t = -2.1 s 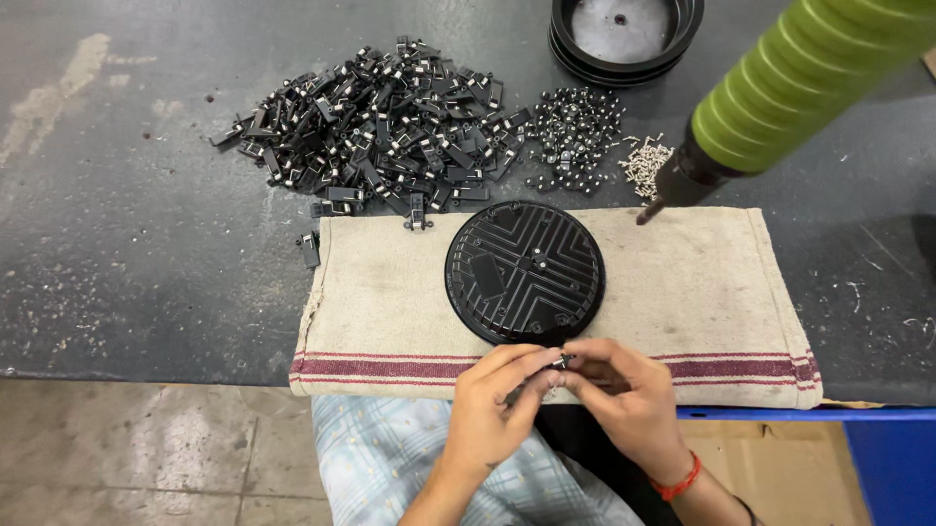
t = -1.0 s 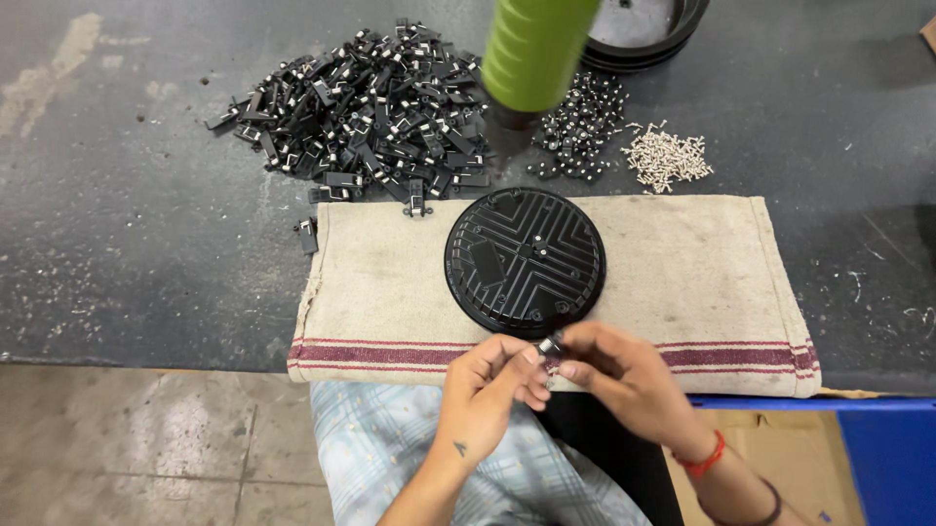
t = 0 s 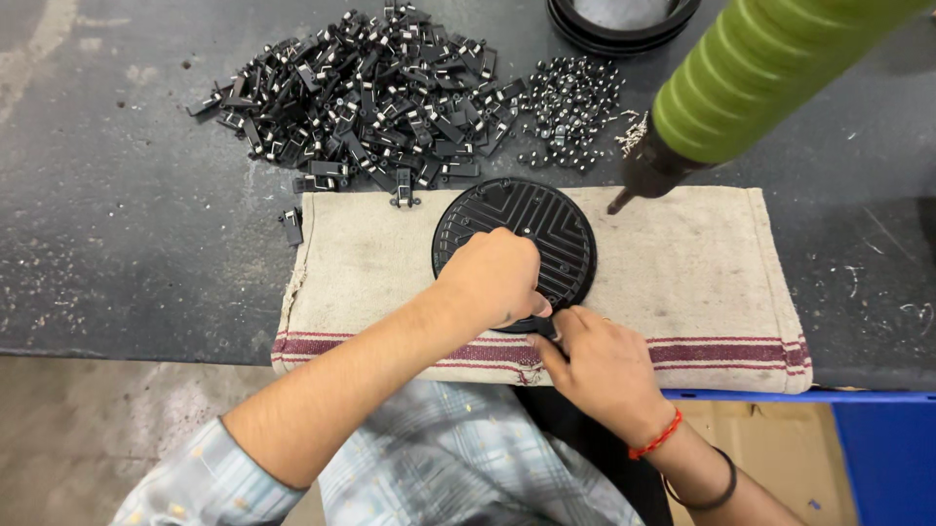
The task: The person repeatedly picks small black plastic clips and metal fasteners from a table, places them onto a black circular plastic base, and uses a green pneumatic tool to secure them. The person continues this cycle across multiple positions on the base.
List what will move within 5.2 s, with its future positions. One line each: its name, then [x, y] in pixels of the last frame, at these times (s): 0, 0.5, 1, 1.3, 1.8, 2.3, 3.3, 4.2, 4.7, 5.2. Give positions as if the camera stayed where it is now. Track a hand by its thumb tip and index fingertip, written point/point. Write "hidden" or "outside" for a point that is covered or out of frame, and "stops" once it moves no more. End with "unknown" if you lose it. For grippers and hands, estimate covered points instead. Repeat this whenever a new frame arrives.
green powered screwdriver: [746, 80] [746, 80] [746, 80] [746, 80] [746, 80] [746, 80] [810, 210] [800, 243] [789, 192] [917, 147]
left hand: [540, 316]/[512, 294] [532, 304]/[522, 298] [551, 307]/[531, 309] [552, 308]/[531, 308] [553, 311]/[534, 307] [554, 308]/[536, 306] [557, 310]/[537, 308] [557, 309]/[540, 307] [560, 309]/[541, 306] [543, 315]/[545, 300]
right hand: [532, 342]/[563, 338] [558, 302]/[553, 295] [687, 175]/[677, 161] [662, 178]/[660, 168] [644, 173]/[654, 165] [571, 304]/[572, 293] [679, 202]/[724, 166] [641, 235]/[683, 215] [605, 233]/[646, 204] [826, 207]/[817, 140]

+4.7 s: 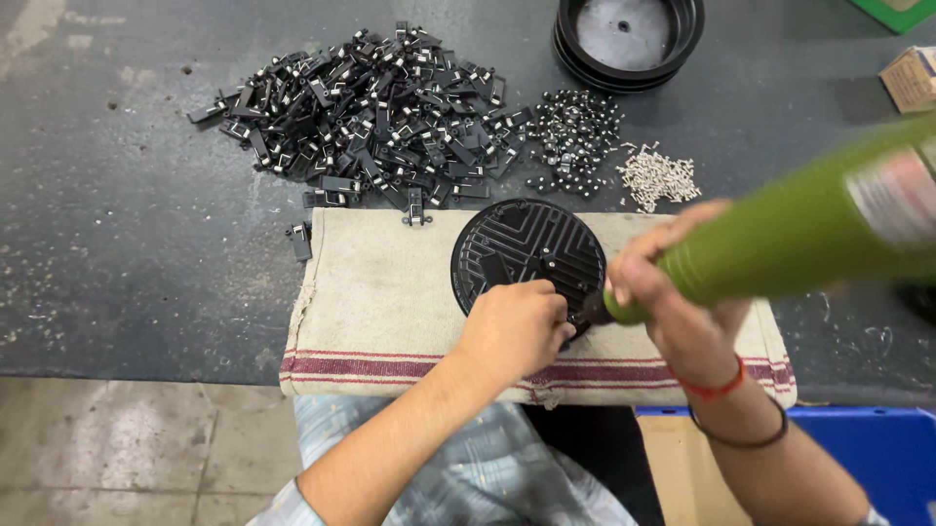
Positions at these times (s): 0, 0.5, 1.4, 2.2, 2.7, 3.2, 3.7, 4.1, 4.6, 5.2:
green powered screwdriver: [782, 234] [893, 203] [927, 203] [853, 213] [829, 227] [779, 232] [774, 221] [763, 218] [774, 216] [775, 219]
black circular plastic base: [528, 270] [536, 282] [551, 288] [551, 288] [546, 285] [542, 280] stops
left hand: [569, 332]/[551, 328] [553, 338]/[554, 322] [615, 193]/[611, 199] [544, 327]/[546, 305] [558, 351]/[544, 305] [575, 348]/[550, 305] [554, 341]/[554, 324] stops
right hand: [634, 266]/[673, 242] [858, 260]/[840, 200] outside/[927, 194] [803, 289]/[799, 236] [766, 289]/[774, 240] [652, 276]/[682, 243] [641, 271]/[673, 241] [632, 272]/[661, 244] [641, 269]/[672, 240] [640, 270]/[669, 242]

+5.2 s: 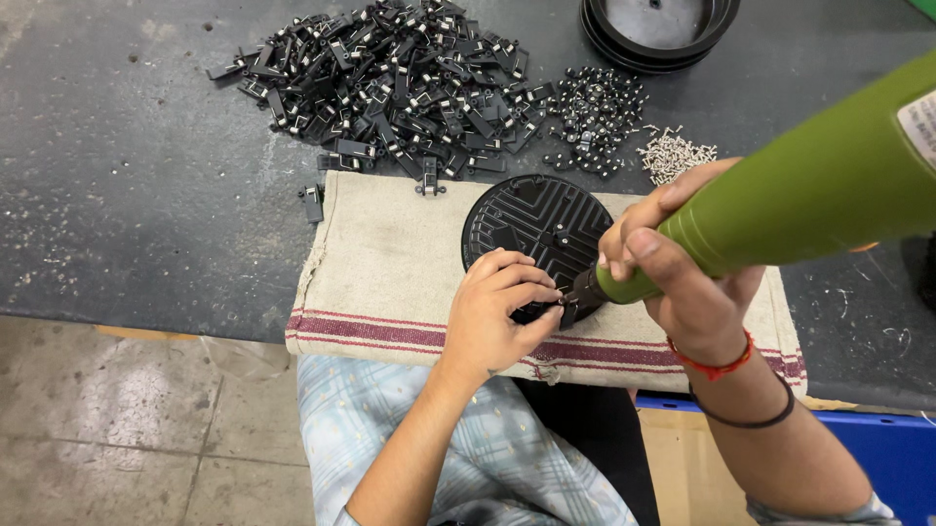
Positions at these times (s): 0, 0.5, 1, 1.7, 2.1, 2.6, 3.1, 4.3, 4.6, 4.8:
green powered screwdriver: [782, 202] [754, 212] [801, 230] [786, 222] [780, 227] [774, 226] [781, 221] [764, 203] [733, 153] [831, 144]
black circular plastic base: [540, 248] [540, 247] [539, 251] [541, 247] [542, 245] [538, 246] [539, 243] [539, 245] [531, 247] [540, 271]
small black plastic clip: [566, 311] [564, 306] [568, 312] [563, 306] [564, 303] [565, 307] [561, 299] [567, 306] [567, 306] [560, 334]
left hand: [556, 313]/[552, 298] [556, 315]/[551, 296] [565, 315]/[555, 301] [552, 306]/[554, 290] [551, 309]/[555, 287] [559, 307]/[559, 293] [565, 304]/[557, 293] [557, 313]/[556, 255] [570, 324]/[560, 255] [573, 355]/[566, 291]
right hand: [644, 233]/[675, 205] [608, 264]/[642, 225] [679, 245]/[711, 217] [666, 238]/[698, 214] [668, 235]/[698, 212] [651, 240]/[686, 217] [648, 240]/[687, 215] [600, 254]/[639, 220] [622, 231]/[619, 185] [863, 223]/[761, 132]

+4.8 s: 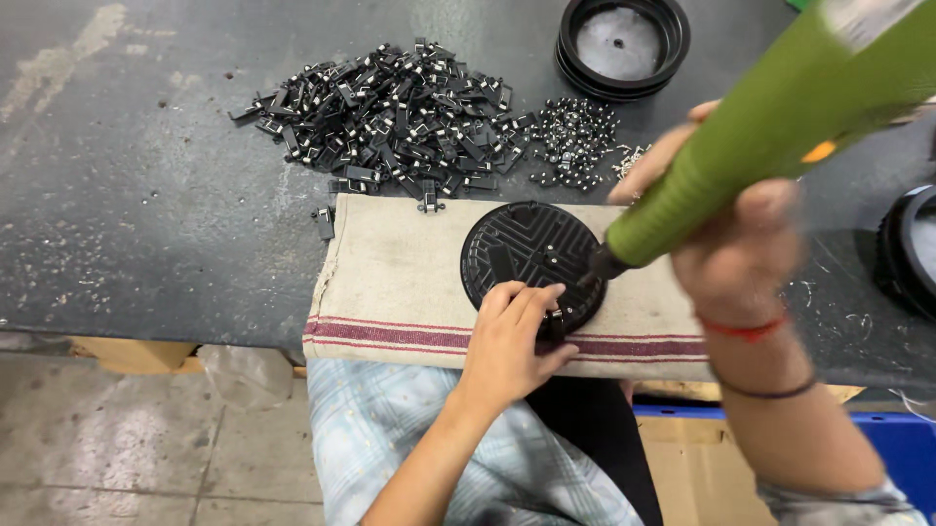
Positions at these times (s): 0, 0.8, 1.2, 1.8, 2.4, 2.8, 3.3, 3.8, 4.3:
green powered screwdriver: [746, 139] [773, 183] [764, 214] [757, 220] [758, 199] [755, 208] [749, 223] [749, 267] [745, 274]
left hand: [568, 347]/[558, 287] [573, 322]/[553, 304] stops
right hand: [771, 192]/[699, 135] [661, 209]/[699, 178] [655, 235]/[688, 204] [636, 250]/[674, 211] [883, 239]/[718, 202] [837, 238]/[710, 199] [858, 288]/[705, 223] [859, 307]/[719, 244] [833, 300]/[708, 249]

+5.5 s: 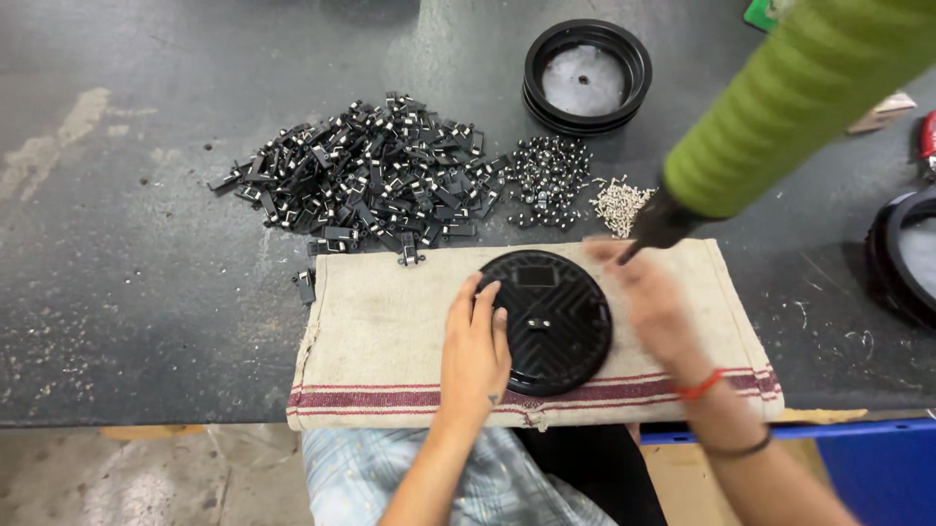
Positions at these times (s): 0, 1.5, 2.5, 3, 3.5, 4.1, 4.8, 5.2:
black circular plastic base: [538, 321] [522, 294] stops
small black plastic clip: hidden [537, 367] [549, 397] [569, 370] hidden hidden [558, 355] [559, 350]
left hand: [503, 311]/[492, 283] [528, 381]/[523, 362] [526, 389]/[546, 399] [552, 360]/[529, 359] [538, 326]/[535, 323] [550, 352]/[540, 354] [557, 344]/[541, 350] [559, 341]/[543, 345]
right hand: [607, 266]/[589, 251] [557, 377]/[554, 363] [569, 398]/[562, 412] [550, 382]/[576, 381] [547, 378]/[569, 373] [575, 339]/[566, 330] [642, 235]/[638, 228] [626, 229]/[629, 221]

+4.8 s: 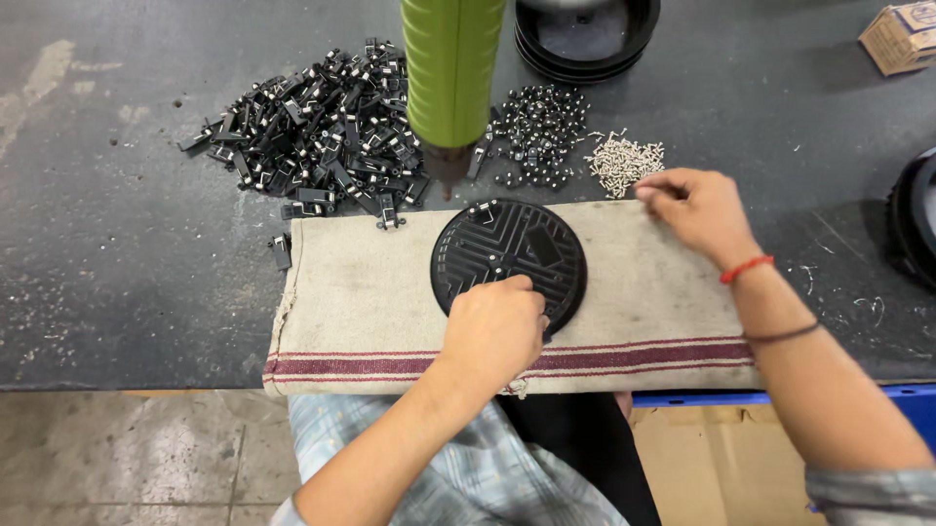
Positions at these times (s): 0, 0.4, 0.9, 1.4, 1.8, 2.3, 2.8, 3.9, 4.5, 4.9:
green powered screwdriver: [450, 80] [450, 80] [450, 80] [450, 80] [450, 80] [524, 59] [756, 217] [729, 208] [844, 163] [844, 152]
left hand: [544, 321]/[528, 327] [547, 318]/[530, 322] [544, 319]/[527, 324] [543, 317]/[529, 320] [542, 318]/[531, 322] [550, 321]/[532, 325] [550, 318]/[535, 320] [550, 318]/[537, 322] [565, 203]/[570, 204] [590, 181]/[593, 183]
right hand: [641, 199]/[637, 192] [625, 192]/[629, 183] [593, 291]/[577, 274] [565, 315]/[554, 304] [570, 322]/[556, 309] [623, 71]/[633, 18] [649, 211]/[678, 189] [587, 235]/[619, 212] [791, 149]/[829, 128] [749, 155]/[788, 134]

